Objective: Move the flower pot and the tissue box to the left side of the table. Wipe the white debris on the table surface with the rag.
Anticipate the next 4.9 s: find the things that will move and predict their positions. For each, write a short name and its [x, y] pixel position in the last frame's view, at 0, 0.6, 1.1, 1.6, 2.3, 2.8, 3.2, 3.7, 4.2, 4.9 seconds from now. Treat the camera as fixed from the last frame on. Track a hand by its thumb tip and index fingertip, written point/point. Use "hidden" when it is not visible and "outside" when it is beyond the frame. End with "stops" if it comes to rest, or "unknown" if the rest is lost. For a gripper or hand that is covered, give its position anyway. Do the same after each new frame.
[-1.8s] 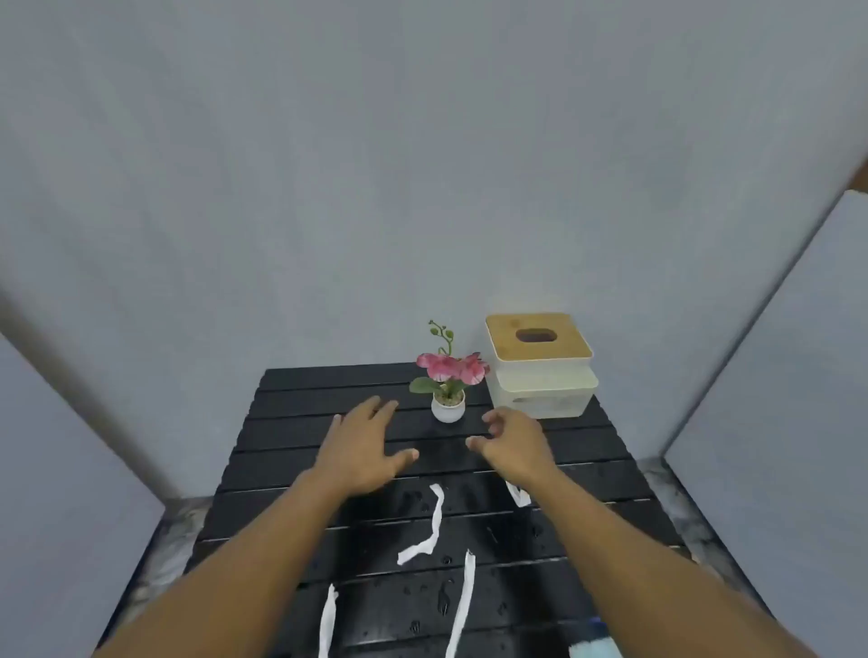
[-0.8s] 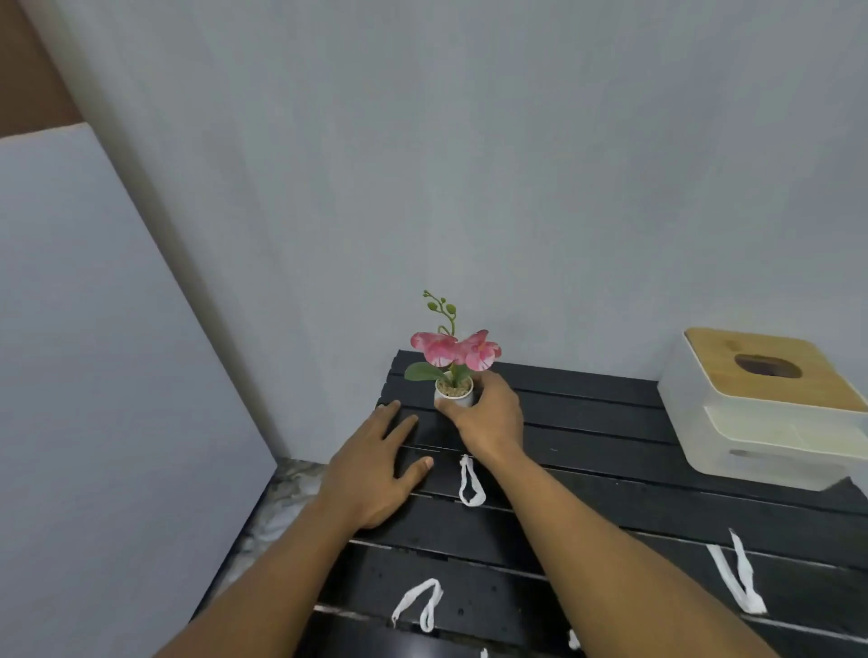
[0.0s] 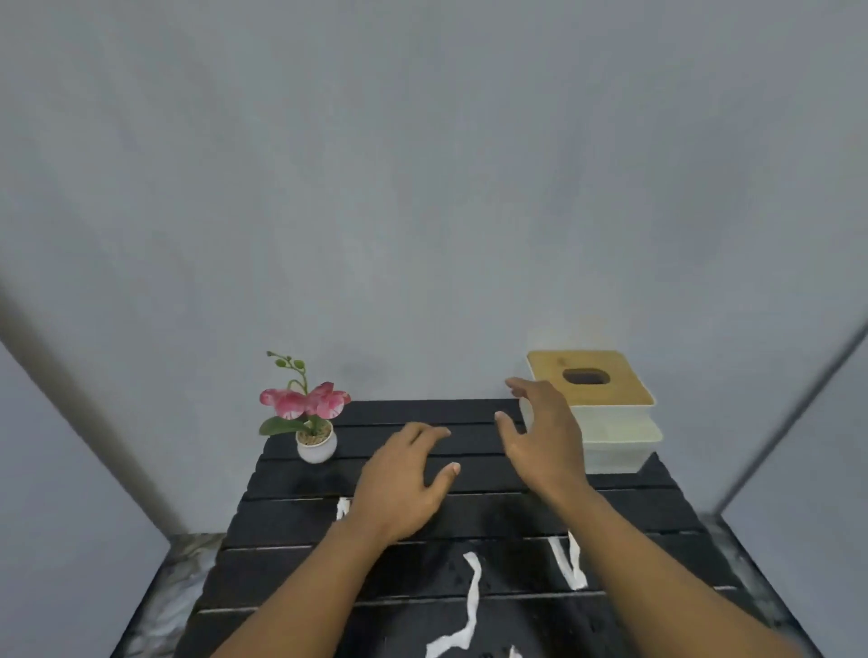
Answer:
white tissue box with wooden lid: [597, 410] [584, 411] [448, 405] [421, 410] stops
left hand: [457, 461]/[450, 426] [563, 449]/[553, 402] [413, 449]/[404, 399] [381, 455]/[374, 407] outside outside outside outside outside outside
right hand: [497, 412]/[507, 380] [618, 449]/[635, 400] [473, 445]/[489, 396] [439, 454]/[456, 402] outside outside outside outside outside outside

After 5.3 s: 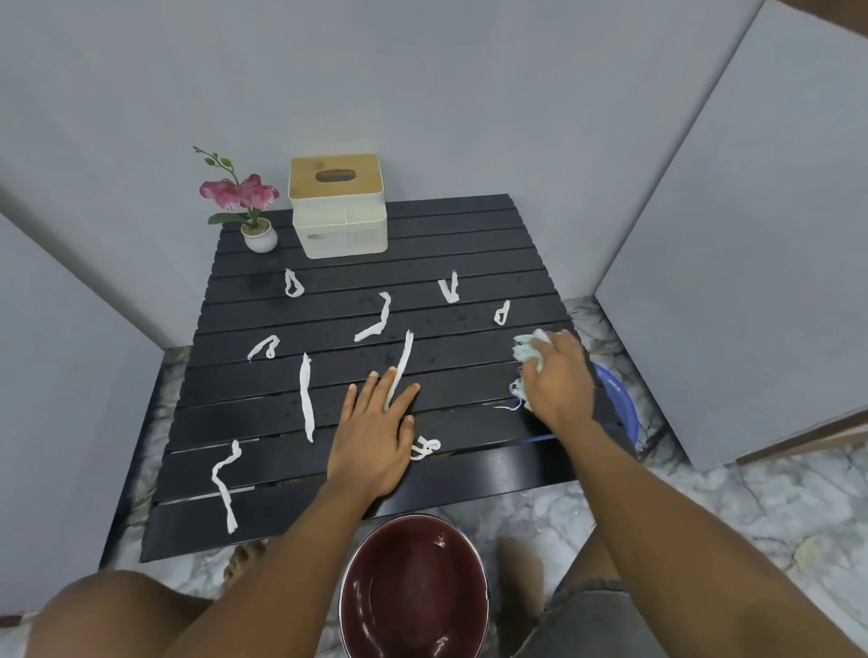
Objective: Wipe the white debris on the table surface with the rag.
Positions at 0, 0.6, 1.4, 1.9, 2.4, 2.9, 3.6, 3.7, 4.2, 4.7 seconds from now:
light blue rag: [534, 360] [526, 376] [525, 365] [443, 345] [464, 311] [524, 293] [508, 273] [503, 260] [494, 281] [408, 266]
left hand: [407, 413]/[414, 382] [406, 415]/[413, 383] [421, 352]/[409, 317] [410, 347]/[406, 319] [410, 346]/[406, 318] [403, 304]/[400, 283] [398, 303]/[402, 282] [398, 302]/[402, 281] [397, 289]/[397, 271] [395, 282]/[389, 258]
right hand: [533, 360]/[533, 348] [529, 369]/[526, 355] [501, 399]/[517, 341] [448, 366]/[436, 338] [464, 331]/[466, 301] [521, 310]/[528, 286] [507, 290]/[513, 264] [500, 276]/[507, 257] [494, 295]/[496, 270] [412, 282]/[402, 258]

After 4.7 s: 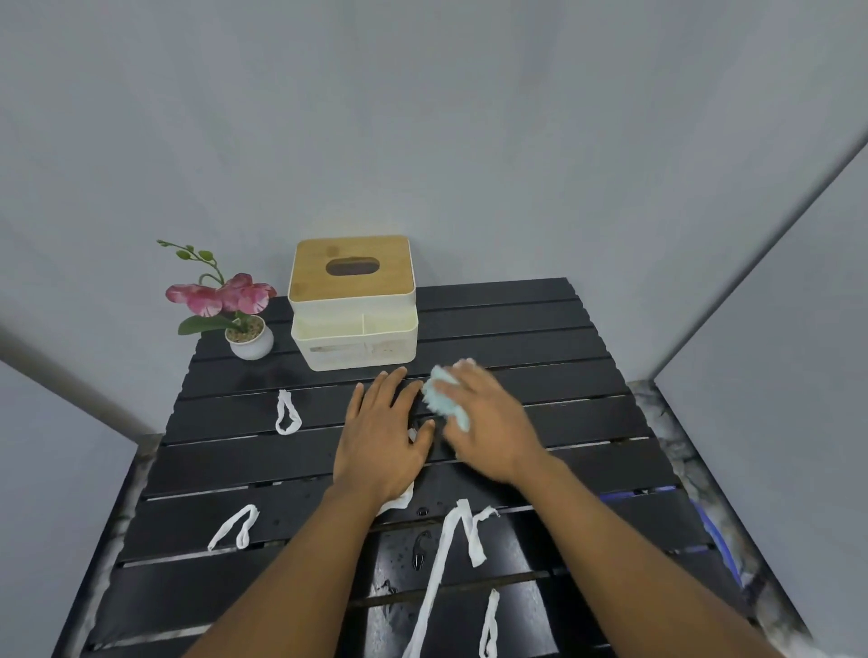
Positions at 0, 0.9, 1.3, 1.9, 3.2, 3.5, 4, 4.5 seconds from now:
white tissue box with wooden lid: [354, 301] [354, 301] [354, 301] [354, 301] [363, 301] [351, 250] [318, 159] [311, 168]
light blue rag: [446, 397] [493, 402] [524, 299] [550, 304] [446, 346] [448, 342] [314, 390] [323, 380]
left hand: [427, 419]/[418, 377] [436, 419]/[426, 375] [465, 393]/[452, 348] [465, 395]/[453, 354] [356, 350]/[328, 292] [342, 300]/[304, 234] [306, 213]/[253, 121] [299, 219]/[247, 131]
right hand: [451, 420]/[437, 378] [504, 421]/[486, 380] [522, 308]/[528, 286] [548, 314]/[547, 301] [446, 361]/[437, 331] [447, 352]/[441, 322] [322, 410]/[291, 376] [327, 399]/[305, 359]

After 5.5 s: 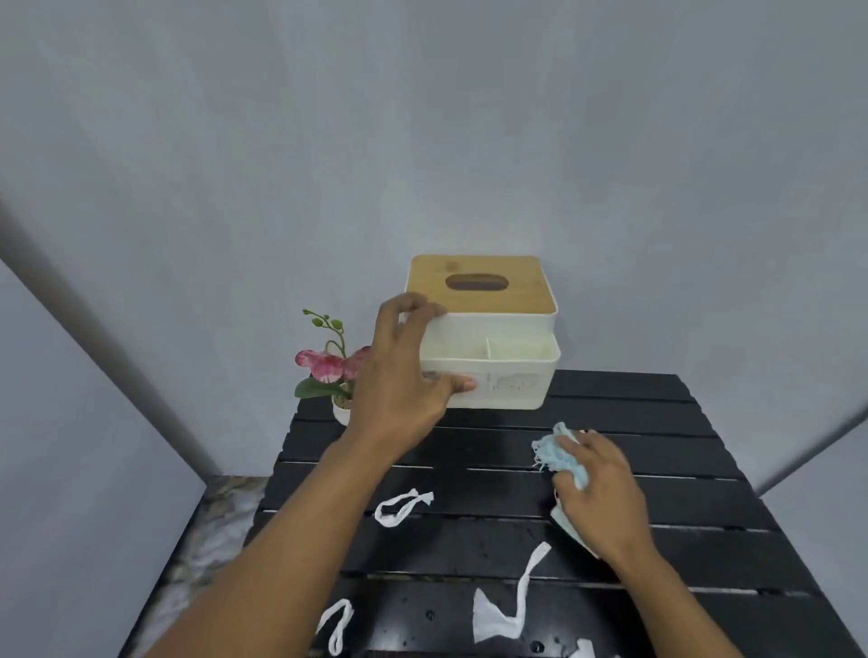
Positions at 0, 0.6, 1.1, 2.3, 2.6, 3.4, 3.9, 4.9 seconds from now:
small white pot with pink orchid: [336, 384] [336, 384] [336, 384] [336, 384] [343, 387] [366, 296] [360, 324] [342, 379]
white tissue box with wooden lid: [481, 330] [490, 381] stops
light blue rag: [563, 463] [587, 487] [587, 483] [331, 461] [324, 453] [364, 397] [362, 437] [350, 485]
left hand: [473, 379]/[449, 311] [485, 436]/[461, 374] [604, 534]/[609, 474] [341, 493]/[343, 449] [330, 477]/[330, 437] [363, 409]/[373, 375] [356, 452]/[367, 416] [349, 512]/[367, 471]
right hand: [562, 468]/[554, 432] [637, 487]/[611, 443] [628, 481]/[618, 448] [377, 461]/[379, 422] [330, 414]/[345, 401] [354, 334]/[369, 314] [347, 359]/[362, 340] [327, 409]/[340, 390]

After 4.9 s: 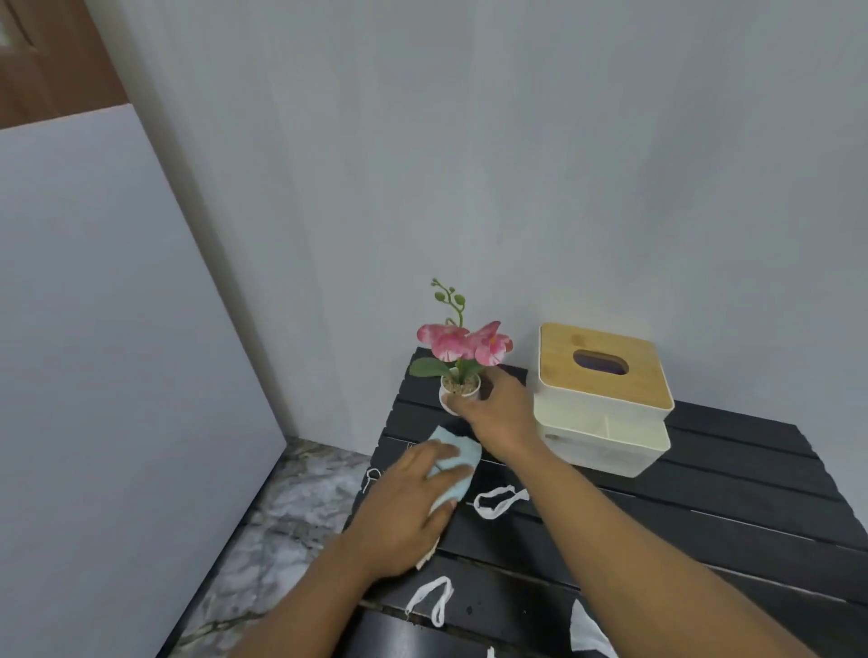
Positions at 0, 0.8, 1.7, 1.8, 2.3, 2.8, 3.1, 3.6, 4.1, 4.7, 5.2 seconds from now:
small white pot with pink orchid: [460, 369] [461, 391] stops
light blue rag: [452, 471] [447, 469] [497, 531] [508, 547] [504, 563] [433, 605] [502, 633] outside outside outside [497, 637]
hook-shaped white paper strip: [433, 598] [433, 598] outside outside outside outside stops
left hand: [453, 496]/[471, 460] [451, 500]/[461, 465] [494, 571]/[509, 533] [497, 576]/[519, 545] [497, 599]/[520, 565] [440, 651]/[451, 604] outside/[513, 625] outside outside outside [475, 648]/[504, 587]
right hand: [443, 395]/[456, 380] [633, 532]/[619, 509] [675, 577]/[659, 531] [671, 579]/[658, 534] [686, 620]/[670, 563] outside outside outside outside outside outside

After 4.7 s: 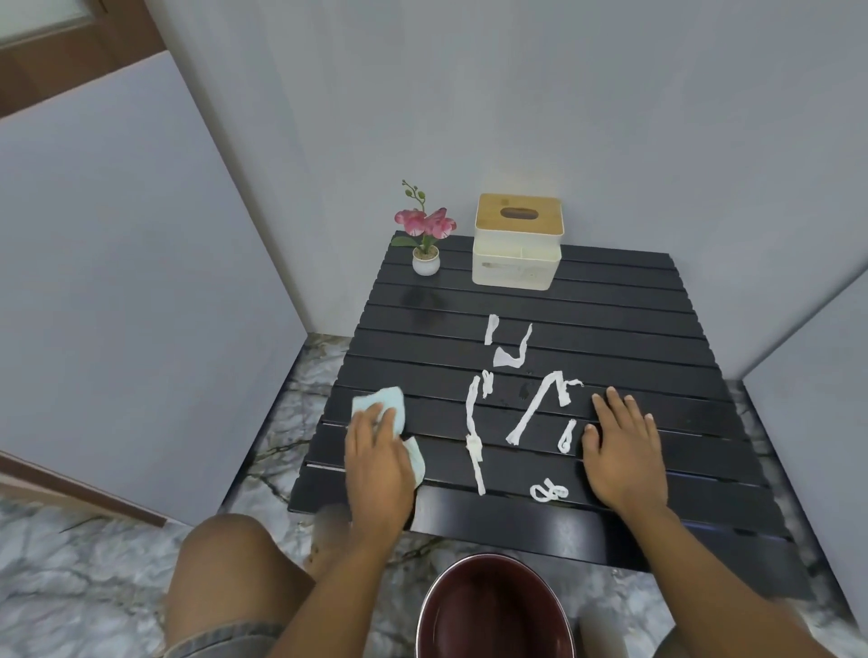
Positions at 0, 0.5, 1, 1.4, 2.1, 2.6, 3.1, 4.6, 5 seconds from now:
light blue rag: [384, 415] [444, 344] [414, 355] [480, 316] [512, 333] [540, 320] [598, 387] [629, 417] [563, 409]
V-shaped white paper strip: [564, 388] [564, 388] [564, 388] [564, 388] [564, 388] [564, 388] [561, 388] [522, 451] [522, 451]
left hand: [392, 439]/[392, 416] [432, 348]/[447, 321] [391, 357]/[394, 339] [408, 364]/[401, 339] [450, 381]/[455, 356] [451, 380]/[455, 356] [451, 381]/[454, 358] [451, 388]/[455, 370] [443, 396]/[448, 374]
right hand: [594, 426]/[600, 398] [573, 391]/[572, 366] [426, 355]/[404, 345] [497, 316]/[491, 305] [521, 343]/[514, 318] [544, 333]/[539, 315] [607, 396]/[595, 387] [628, 431]/[624, 415] [571, 413]/[564, 397]

